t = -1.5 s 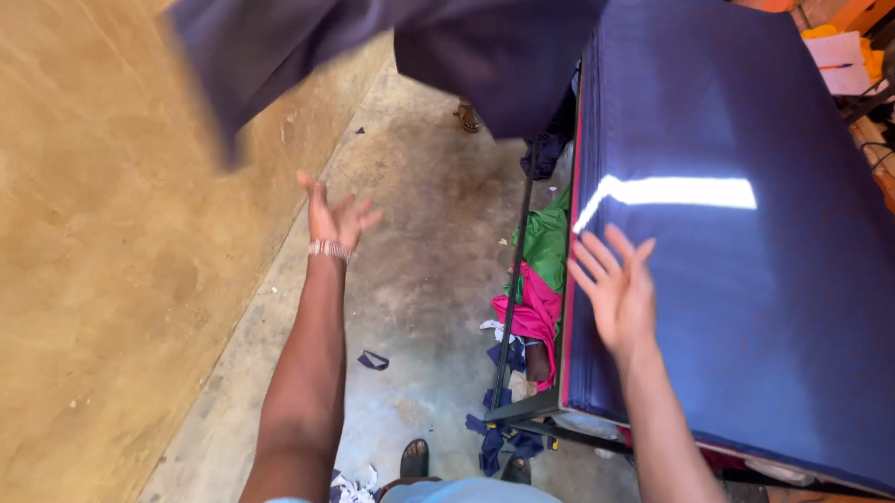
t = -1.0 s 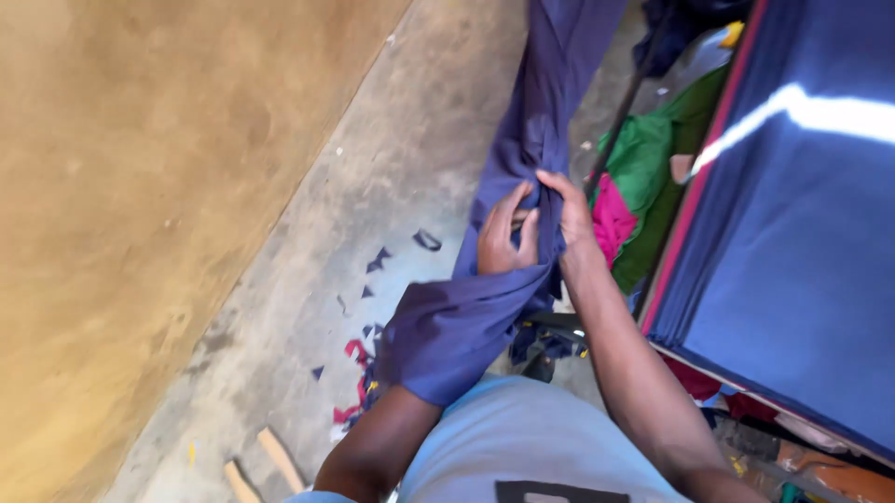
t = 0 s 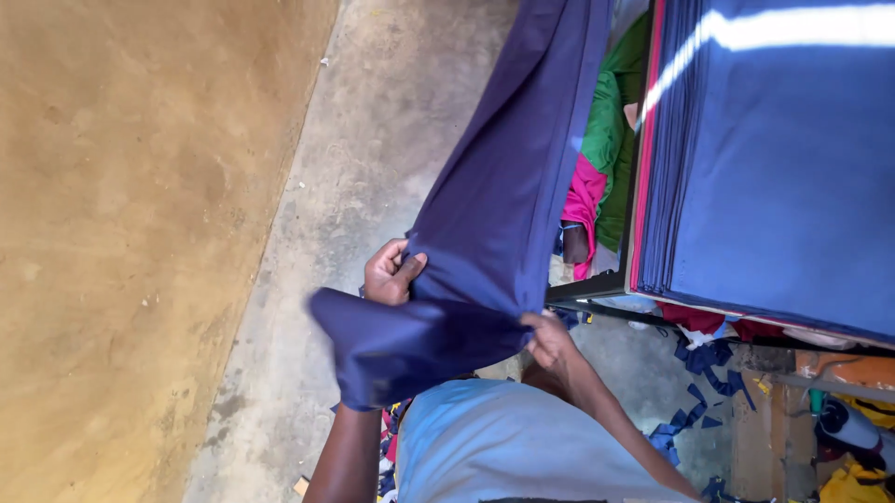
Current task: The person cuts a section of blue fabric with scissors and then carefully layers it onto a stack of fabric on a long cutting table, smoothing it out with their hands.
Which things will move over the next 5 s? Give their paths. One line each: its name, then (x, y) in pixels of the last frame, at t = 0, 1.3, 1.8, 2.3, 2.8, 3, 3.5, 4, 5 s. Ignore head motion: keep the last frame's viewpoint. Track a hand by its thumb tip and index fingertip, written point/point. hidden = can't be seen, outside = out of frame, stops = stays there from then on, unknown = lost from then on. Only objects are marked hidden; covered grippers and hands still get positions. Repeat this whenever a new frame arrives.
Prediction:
navy blue fabric sheet: (496, 210) (553, 8) (570, 73) (588, 91) (591, 89) (586, 71) (582, 100) (601, 98) (583, 137)
left hand: (421, 254)/(419, 248) (530, 209)/(532, 212) (458, 168)/(463, 168) (527, 191)/(525, 184) (542, 225)/(533, 230) (581, 213)/(578, 207) (549, 231)/(552, 234) (563, 239)/(570, 240) (558, 241)/(567, 236)
right hand: (516, 317)/(516, 304) (541, 238)/(552, 243) (678, 214)/(649, 212) (622, 277)/(624, 262) (610, 265)/(614, 273) (576, 264)/(586, 277) (590, 286)/(599, 291) (584, 276)/(584, 273) (578, 261)/(576, 254)

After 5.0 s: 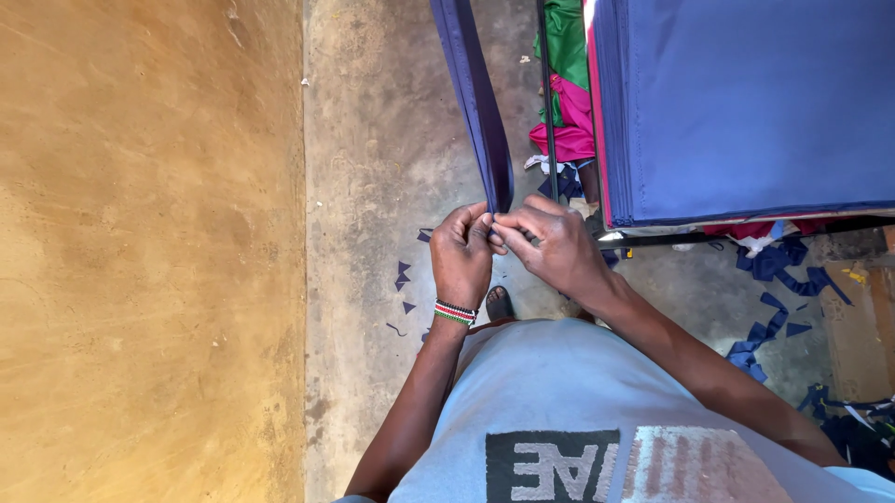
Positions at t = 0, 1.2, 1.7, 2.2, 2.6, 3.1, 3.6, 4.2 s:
navy blue fabric sheet: (478, 105) (364, 85) (206, 96) outside outside outside outside (884, 28)
left hand: (484, 214)/(493, 206) (229, 38)/(232, 48) unknown
right hand: (501, 230)/(495, 224) (480, 199)/(477, 221) (441, 230)/(434, 231) (643, 136)/(654, 131) outside outside outside outside

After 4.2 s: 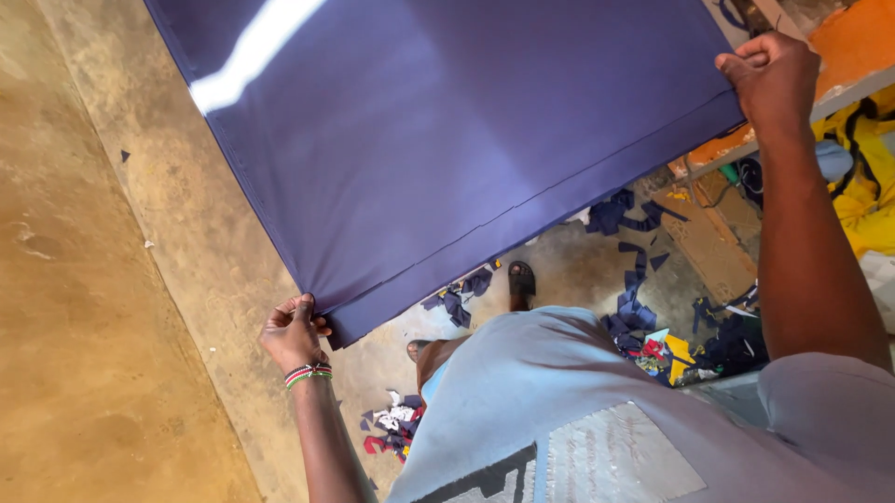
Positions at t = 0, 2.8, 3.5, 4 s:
navy blue fabric sheet: (434, 112) (431, 56) (421, 47) (421, 45)
left hand: (306, 295)/(303, 302) (323, 282)/(285, 273) (317, 288)/(315, 287) (319, 287)/(319, 285)

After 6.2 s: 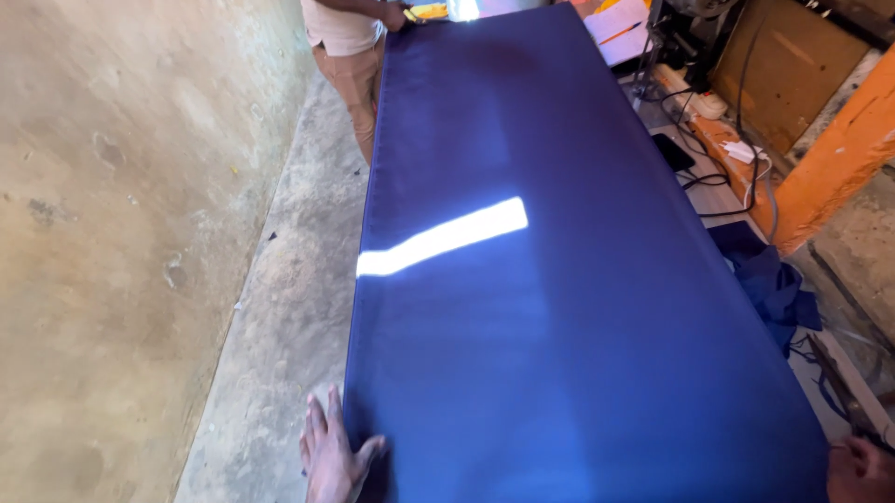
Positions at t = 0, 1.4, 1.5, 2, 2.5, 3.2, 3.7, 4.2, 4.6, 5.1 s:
navy blue fabric sheet: (538, 245) (512, 273) (507, 270) (513, 268) (523, 278) (541, 308) (556, 323) (530, 241) stops
left hand: (384, 438)/(329, 390) (394, 428)/(349, 394) (392, 428)/(348, 395) (396, 429)/(353, 396) (405, 423)/(359, 394) (362, 450)/(366, 453) (361, 454)/(366, 447) (360, 461)/(373, 457) (361, 453)/(370, 449) (362, 452)/(375, 444)
right hand: (834, 444)/(863, 440) (665, 227)/(680, 210) (666, 226)/(681, 210) (672, 229)/(684, 212) (685, 294)/(700, 271) (758, 445)/(774, 408) (755, 442)/(771, 410) (756, 434)/(774, 407) (757, 434)/(778, 402) (765, 432)/(782, 397)

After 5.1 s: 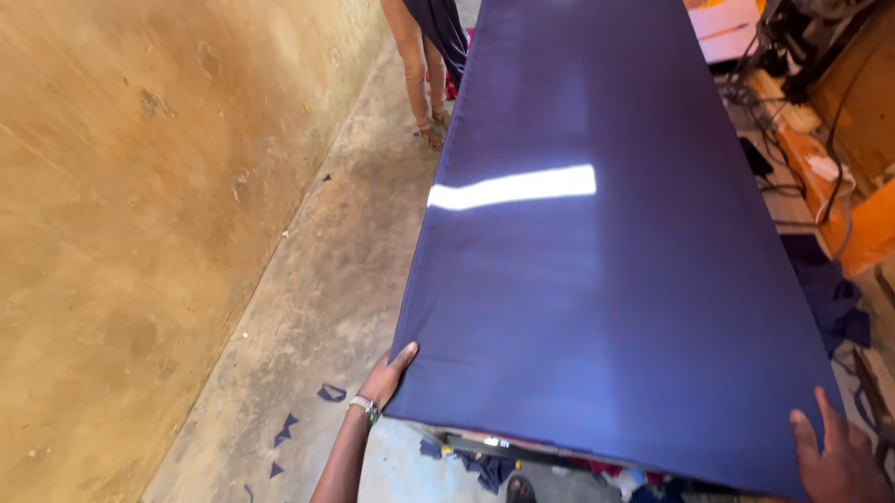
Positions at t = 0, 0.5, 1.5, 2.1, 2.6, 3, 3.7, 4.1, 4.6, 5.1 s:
navy blue fabric sheet: (441, 28) (441, 28) (441, 28) (295, 244) (303, 263) (319, 295) (185, 303) (238, 278) (261, 231) (292, 293)
left hand: (414, 344)/(420, 346) (408, 342)/(411, 339) (212, 306)/(244, 304) (266, 355)/(280, 344) (253, 387)/(280, 383) (252, 351)/(258, 364) outside/(29, 326) (144, 340)/(161, 350) (281, 365)/(280, 361) (228, 388)/(229, 375)
right hand: (796, 417)/(821, 389) (721, 372)/(745, 361) (326, 342)/(343, 330) (267, 330)/(277, 330) (274, 362)/(296, 349) (346, 375)/(361, 355) (335, 475)/(344, 461) (271, 466)/(279, 454) (207, 454)/(234, 456) (330, 416)/(341, 412)

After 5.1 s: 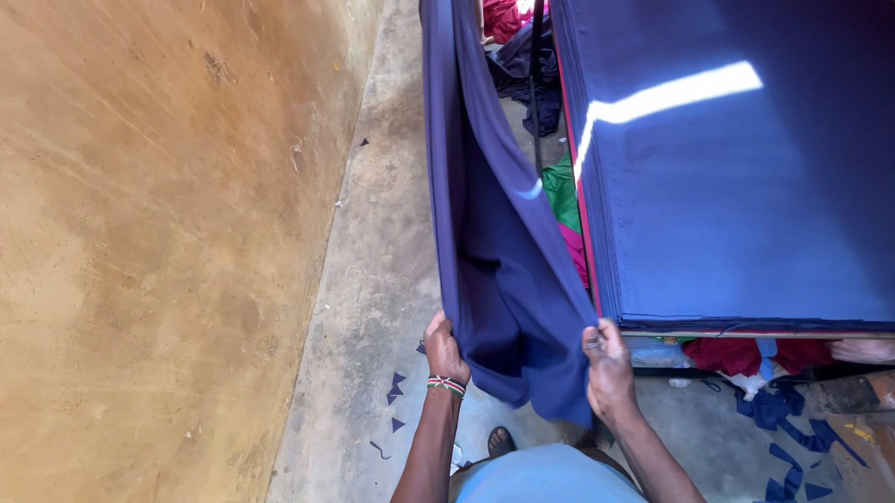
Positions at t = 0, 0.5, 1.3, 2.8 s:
navy blue fabric sheet: (496, 224) (479, 224) (470, 208) (465, 220)
left hand: (458, 324)/(459, 310) (464, 300)/(464, 297) (497, 335)/(494, 341) (486, 333)/(490, 327)
right hand: (584, 331)/(586, 328) (549, 383)/(537, 377) (503, 364)/(510, 363) (500, 346)/(498, 341)

